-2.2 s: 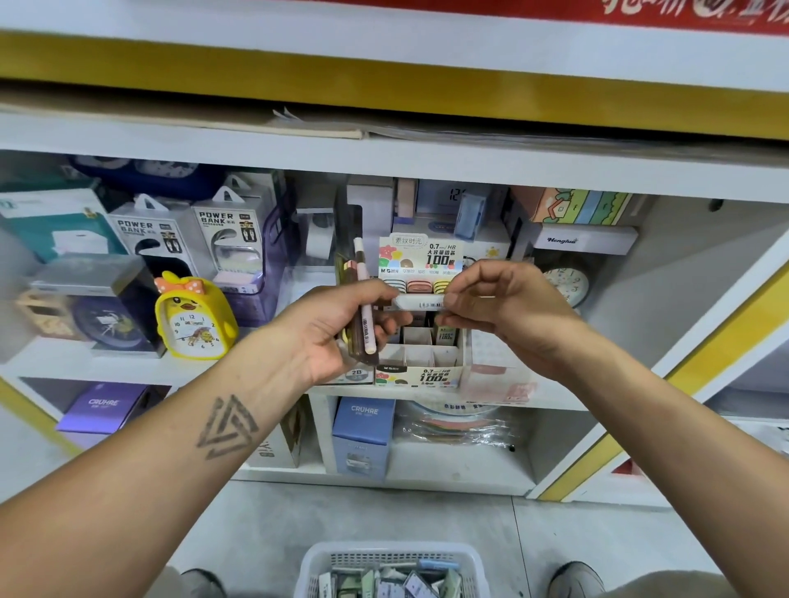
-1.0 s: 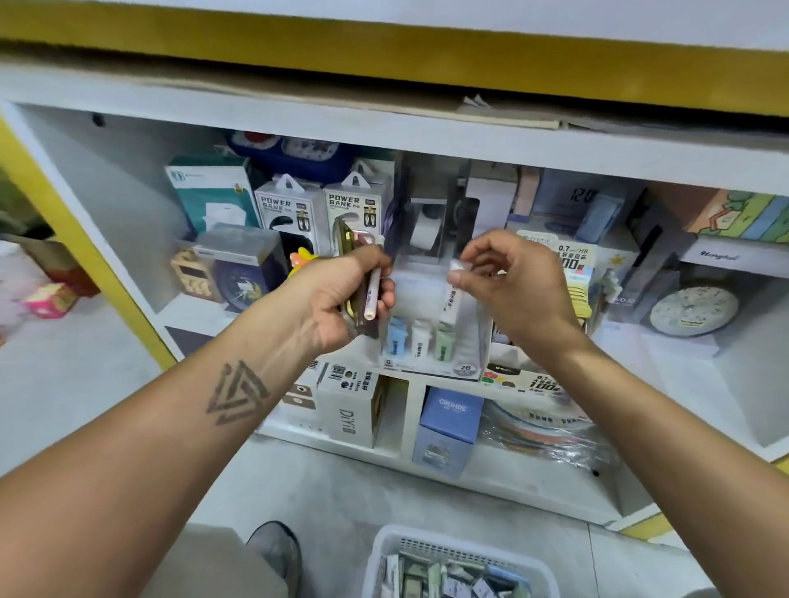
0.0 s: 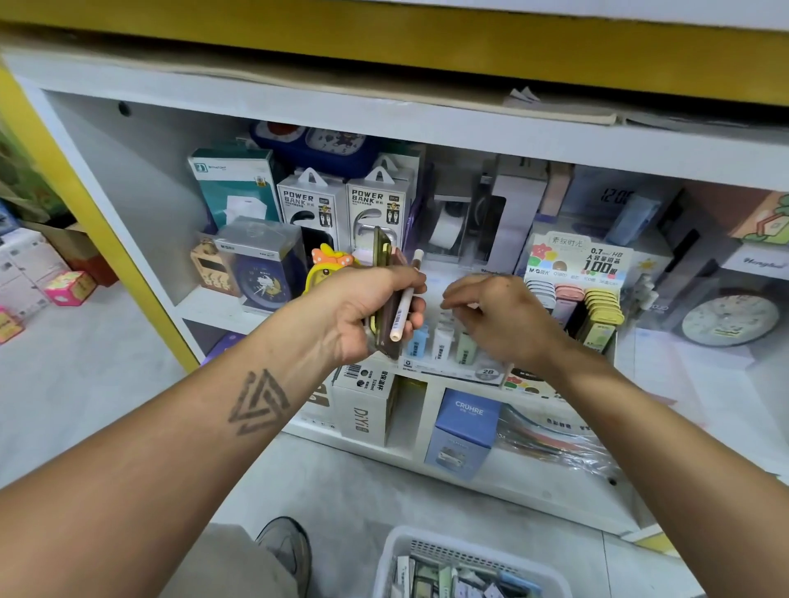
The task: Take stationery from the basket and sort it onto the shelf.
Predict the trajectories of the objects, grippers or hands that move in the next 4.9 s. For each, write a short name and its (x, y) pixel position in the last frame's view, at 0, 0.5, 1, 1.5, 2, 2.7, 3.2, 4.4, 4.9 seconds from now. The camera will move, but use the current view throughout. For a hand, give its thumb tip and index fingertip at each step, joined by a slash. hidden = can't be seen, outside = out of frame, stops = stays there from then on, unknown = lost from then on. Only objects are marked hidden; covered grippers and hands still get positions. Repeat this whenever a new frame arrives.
pale pink mechanical pencil: (406, 297) (593, 308) (700, 310) (663, 319) hidden hidden hidden hidden hidden
bunch of pencil lead cases: (385, 296) (492, 323) (599, 329) (600, 325) (592, 325) (480, 302) (502, 313) (531, 310) (564, 318)
pink pencil lead case: hidden hidden (607, 343) (608, 337) (605, 341) (591, 312) (573, 313) (584, 314) hidden
yellow pencil lead case: hidden hidden hidden hidden hidden hidden hidden (643, 320) (614, 329)
white eraser: hidden hidden hidden hidden hidden hidden hidden (510, 349) (529, 350)
left hand: (426, 282)/(426, 294) (549, 294)/(551, 319) (642, 313)/(645, 331) (636, 308)/(638, 320) (641, 322)/(638, 321) (514, 285)/(512, 291) (541, 293)/(538, 306) (556, 304)/(557, 311) (581, 317)/(591, 323)
right hand: (456, 305)/(441, 300) (629, 252)/(622, 241) (736, 288)/(737, 280) (695, 294)/(698, 297) (640, 281)/(631, 292) (615, 297)/(614, 288) (584, 290)/(592, 284) (666, 297)/(658, 276) (640, 314)/(617, 297)

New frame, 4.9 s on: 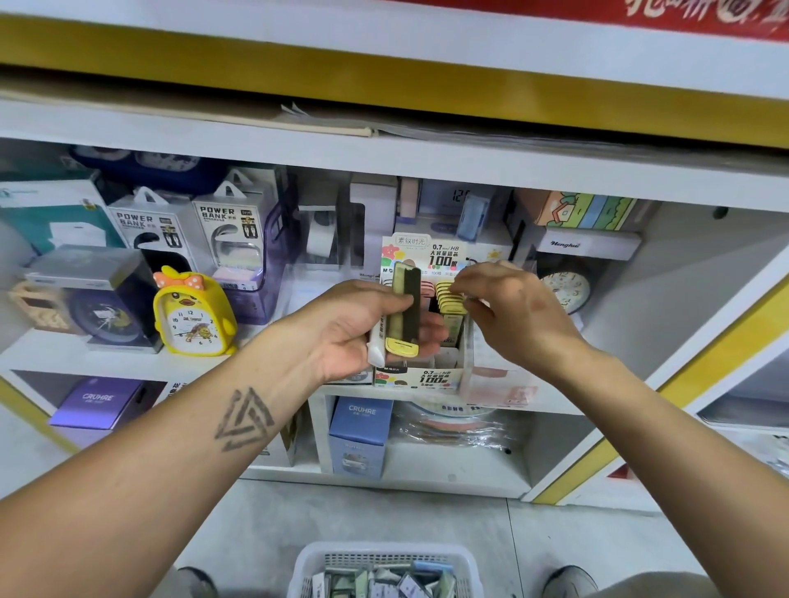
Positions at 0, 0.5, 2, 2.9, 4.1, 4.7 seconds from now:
white eraser: (376, 345) (382, 339) (404, 299) (349, 296) (311, 327) hidden
left hand: (414, 308)/(429, 313) (414, 301)/(427, 302) (407, 256)/(427, 271) (323, 317)/(325, 299) (248, 366)/(300, 328) (329, 544)/(334, 550)
right hand: (470, 298)/(452, 286) (410, 337)/(407, 282) (409, 325)/(406, 313) (376, 300)/(372, 283) (335, 310)/(308, 302) (396, 543)/(381, 544)

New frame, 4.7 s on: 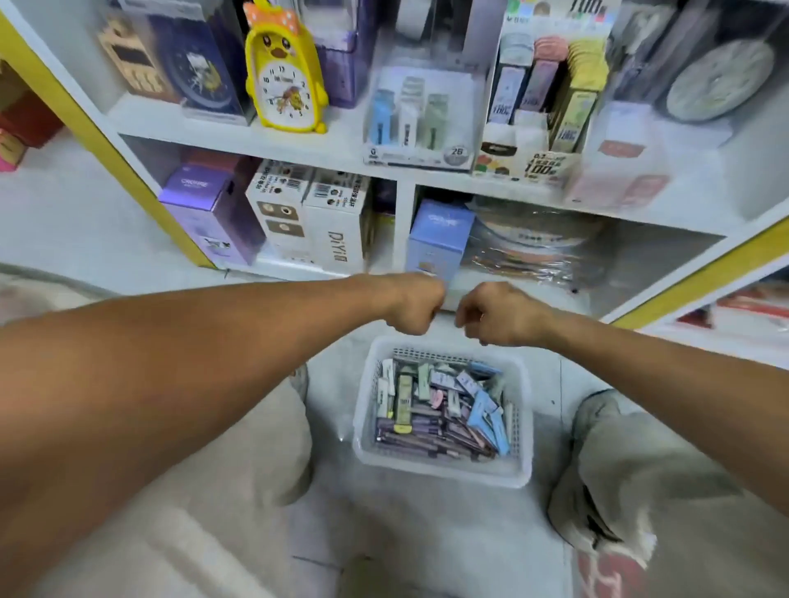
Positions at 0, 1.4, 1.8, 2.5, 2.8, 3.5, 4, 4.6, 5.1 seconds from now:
bunch of pencils and lead cases: hidden hidden (406, 439) (427, 428) (418, 427) (434, 428) (419, 425) (439, 393) (437, 370)
blue eraser: hidden hidden hidden hidden hidden (467, 449) (493, 439) (491, 390) (506, 405)
left hand: (415, 317)/(416, 325) (421, 441)/(423, 432) (428, 429)/(418, 427) (434, 441)/(434, 432) (426, 431)/(430, 427) (463, 423)/(444, 418) (440, 435)/(432, 425) (457, 413)/(454, 403) (468, 373)/(460, 367)
right hand: (475, 325)/(459, 326) (466, 442)/(467, 418) (466, 424)/(469, 406) (446, 431)/(448, 423) (447, 432)/(450, 425) (454, 446)/(447, 435) (481, 444)/(478, 435) (465, 397)/(478, 400) (481, 409)/(483, 411)

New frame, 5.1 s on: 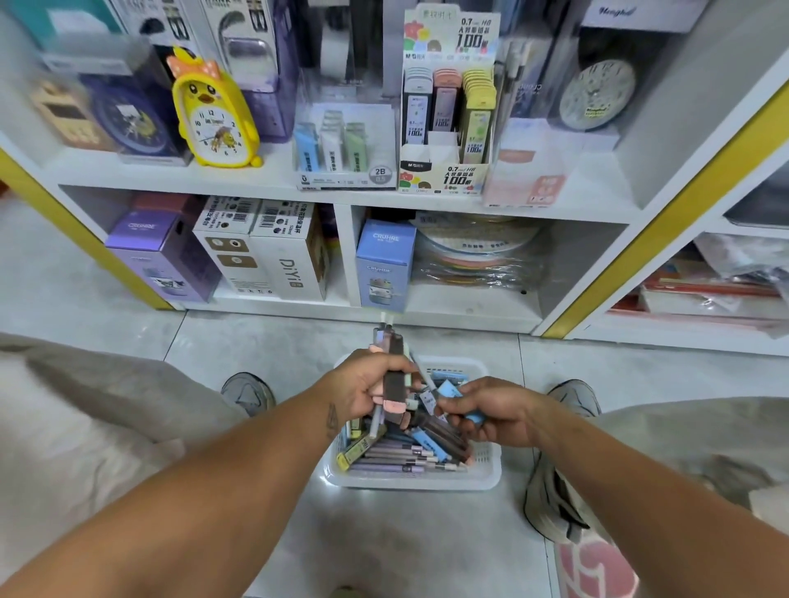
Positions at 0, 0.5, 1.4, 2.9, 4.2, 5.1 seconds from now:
bunch of pencils and lead cases: (391, 376) (392, 293) (277, 97) (295, 88) stops
blue eraser: (459, 401) (451, 294) (369, 87) hidden hidden hidden
green eraser: hidden (433, 278) (302, 57) (332, 70) (354, 117) (356, 132)
pale blue mechanical pencil: hidden hidden hidden (316, 46) (315, 78) (316, 79)
left hand: (420, 375)/(414, 371) (421, 302)/(418, 294) (301, 88)/(300, 81) (329, 85)/(328, 79) (320, 87)/(317, 78) (320, 91)/(319, 84)
right hand: (436, 407)/(439, 410) (465, 307)/(453, 300) (384, 67)/(376, 55) (334, 47)/(338, 38) (365, 106)/(358, 105) (374, 109)/(350, 117)

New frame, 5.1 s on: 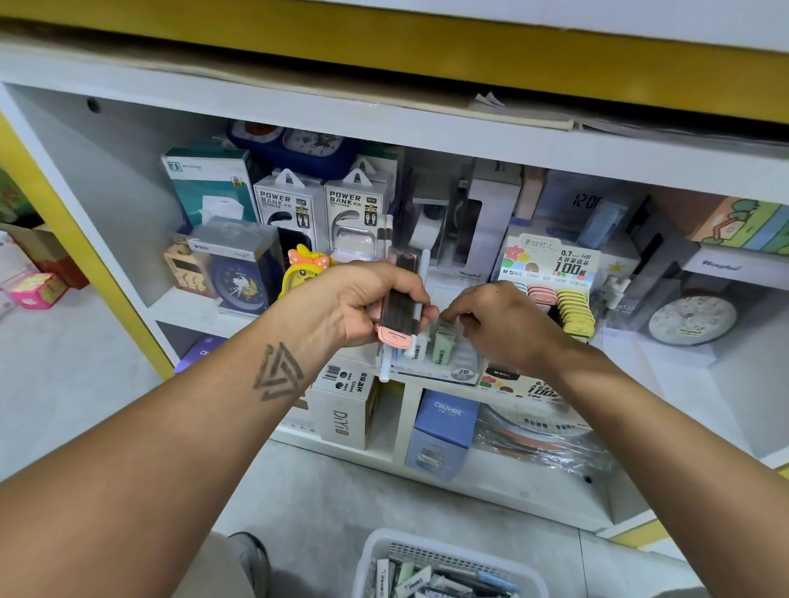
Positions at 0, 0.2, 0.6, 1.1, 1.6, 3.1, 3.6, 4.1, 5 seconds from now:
bunch of pencils and lead cases: (397, 308) (405, 313) (455, 322) (516, 326) (557, 346) (552, 345) (537, 339) (429, 296) (400, 312)
pale blue mechanical pencil: (420, 296) (431, 298) (516, 292) (646, 302) (657, 318) (620, 314) hidden hidden hidden
green eraser: hidden hidden hidden (542, 328) (586, 341) (592, 328) (580, 328) (524, 321) (449, 320)
pink pencil lead case: hidden hidden hidden hidden hidden hidden hidden (434, 297) (414, 313)
left hand: (423, 310)/(424, 304) (435, 314)/(442, 307) (487, 322)/(493, 317) (557, 333)/(558, 322) (595, 353)/(590, 334) (592, 357)/(594, 342) (574, 351)/(587, 336) (471, 267)/(452, 273) (422, 287)/(419, 288)
right hand: (467, 316)/(441, 317) (445, 282)/(441, 293) (524, 256)/(511, 263) (682, 311)/(675, 295) (675, 299)/(676, 297) (671, 328)/(639, 278) (597, 307)/(599, 304) (538, 302)/(539, 293) (468, 309)/(466, 311)

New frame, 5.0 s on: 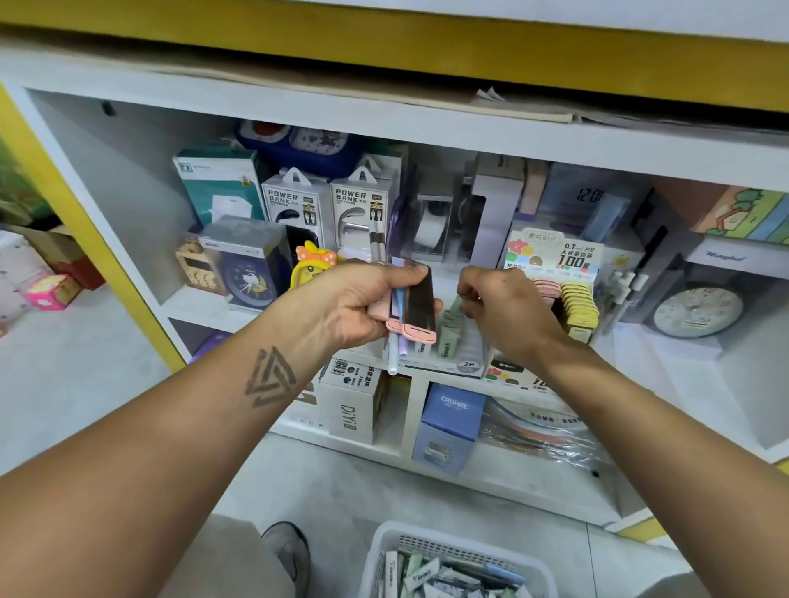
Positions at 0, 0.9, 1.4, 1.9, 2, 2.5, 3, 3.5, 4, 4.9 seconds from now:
bunch of pencils and lead cases: (407, 306) (460, 299) (501, 298) (485, 294) (483, 295) (487, 298) (491, 300) (484, 286) (432, 271) (363, 278)
pink pencil lead case: (420, 306) (495, 292) (573, 294) (558, 306) (555, 313) (550, 309) (544, 319) stops
blue eraser: (399, 301) (471, 293) (542, 300) (526, 303) (524, 306) (529, 314) (531, 319) (543, 314) (503, 305) (407, 302)
left hand: (429, 281)/(425, 282) (490, 254)/(499, 268) (530, 295)/(535, 286) (507, 296)/(506, 287) (507, 296)/(502, 285) (514, 301)/(504, 284) (514, 304)/(509, 289) (507, 282)/(505, 279) (442, 263)/(449, 268) (371, 273)/(381, 275)
right hand: (474, 302)/(471, 304) (505, 312)/(492, 278) (578, 304)/(566, 279) (576, 281)/(565, 279) (565, 288)/(560, 283) (556, 285)/(563, 279) (553, 291)/(549, 292) (553, 300)/(558, 289) (515, 288)/(517, 283) (417, 287)/(412, 284)

